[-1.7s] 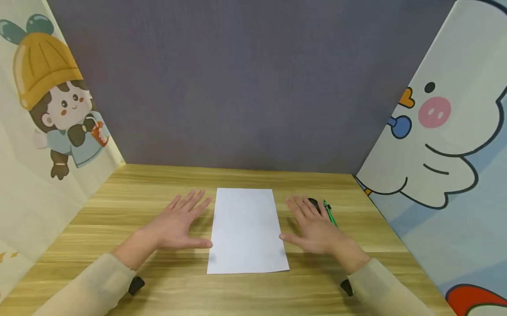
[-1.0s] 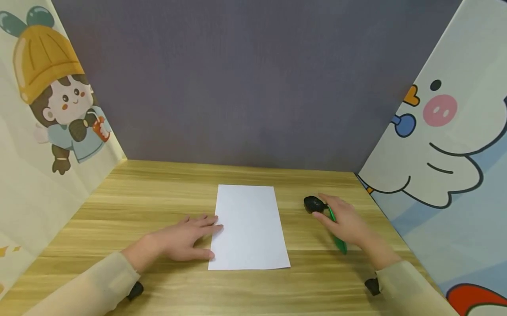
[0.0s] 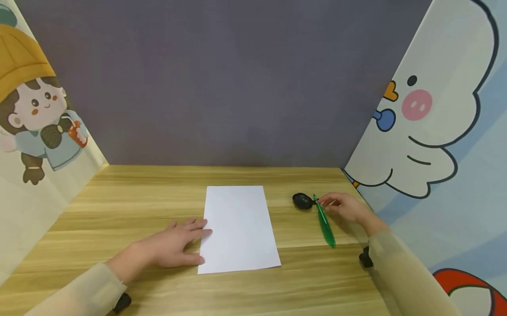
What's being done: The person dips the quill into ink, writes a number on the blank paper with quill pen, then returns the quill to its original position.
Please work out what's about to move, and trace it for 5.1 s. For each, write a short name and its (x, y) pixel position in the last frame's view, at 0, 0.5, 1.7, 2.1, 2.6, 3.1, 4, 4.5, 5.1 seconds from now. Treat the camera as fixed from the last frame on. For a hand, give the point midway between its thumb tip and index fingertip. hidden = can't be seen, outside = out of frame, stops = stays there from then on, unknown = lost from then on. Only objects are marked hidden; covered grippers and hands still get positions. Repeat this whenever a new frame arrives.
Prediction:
green feather quill pen: (324, 221) (325, 221) (323, 221) (323, 217) (330, 205) (340, 196) (338, 187) stops
right hand: (325, 206) (321, 209) (322, 211) (324, 208) (323, 203) (325, 200) (322, 191) stops

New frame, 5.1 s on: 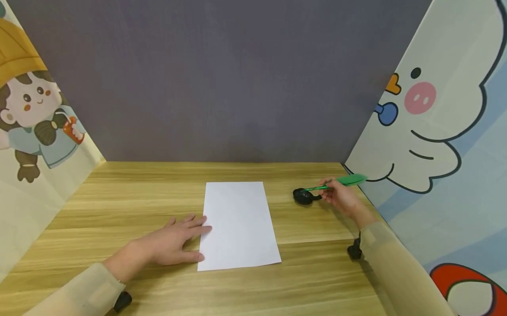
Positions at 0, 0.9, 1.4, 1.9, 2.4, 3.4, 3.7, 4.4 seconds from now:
green feather quill pen: (336, 183) (334, 187) (334, 187) (333, 185) (314, 181) (281, 177) (273, 178) (263, 178)
right hand: (326, 185) (324, 189) (324, 190) (319, 187) (300, 182) (270, 179) (262, 180) (252, 181)

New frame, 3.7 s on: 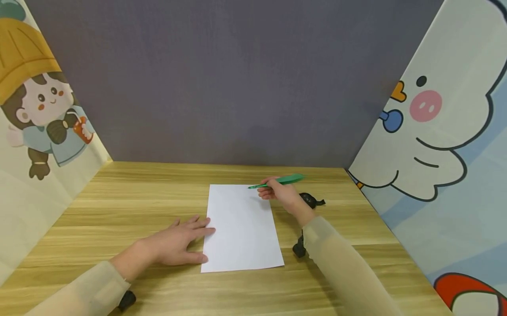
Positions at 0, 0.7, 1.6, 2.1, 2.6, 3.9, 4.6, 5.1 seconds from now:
green feather quill pen: (276, 182) (267, 182) (264, 184) (263, 184) (263, 184) (260, 186) stops
right hand: (265, 183) (256, 184) (254, 187) (253, 187) (252, 187) (249, 189) stops

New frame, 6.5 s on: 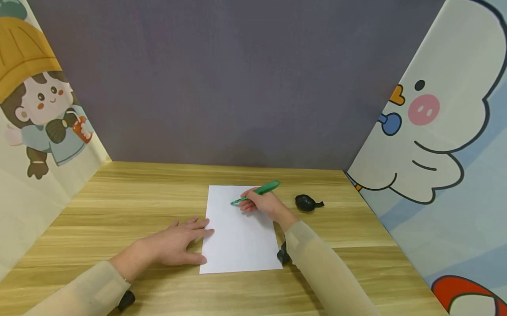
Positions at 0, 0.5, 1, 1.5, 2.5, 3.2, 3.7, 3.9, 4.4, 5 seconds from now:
green feather quill pen: (256, 192) (256, 194) (255, 196) (255, 198) (255, 202) (257, 205) (257, 207) (257, 208) (258, 209) (261, 212)
right hand: (244, 197) (244, 200) (243, 202) (243, 204) (244, 209) (245, 213) (246, 216) (246, 216) (248, 219) (250, 221)

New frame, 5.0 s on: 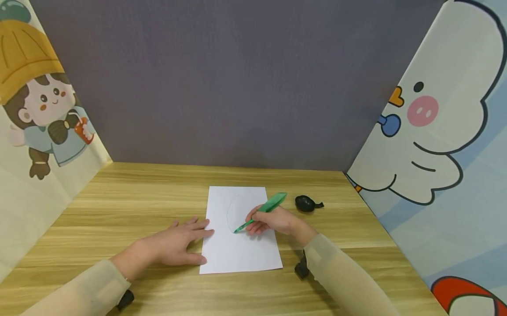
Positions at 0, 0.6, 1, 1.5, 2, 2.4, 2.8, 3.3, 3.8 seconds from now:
green feather quill pen: (261, 212) (265, 214) (269, 214) (273, 214) (277, 213) (278, 212) (279, 211) (281, 209) (282, 207)
right hand: (250, 222) (255, 223) (259, 223) (263, 223) (268, 222) (269, 222) (271, 220) (272, 217) (272, 215)

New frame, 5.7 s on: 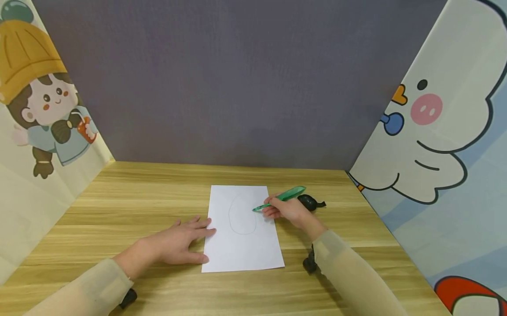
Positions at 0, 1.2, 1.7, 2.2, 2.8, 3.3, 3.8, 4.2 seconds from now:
green feather quill pen: (279, 198) (273, 197) (270, 197) (267, 198) (263, 198) (261, 199) (259, 200) (257, 200)
right hand: (269, 203) (262, 203) (259, 203) (255, 203) (251, 204) (249, 206) (246, 207) (245, 208)

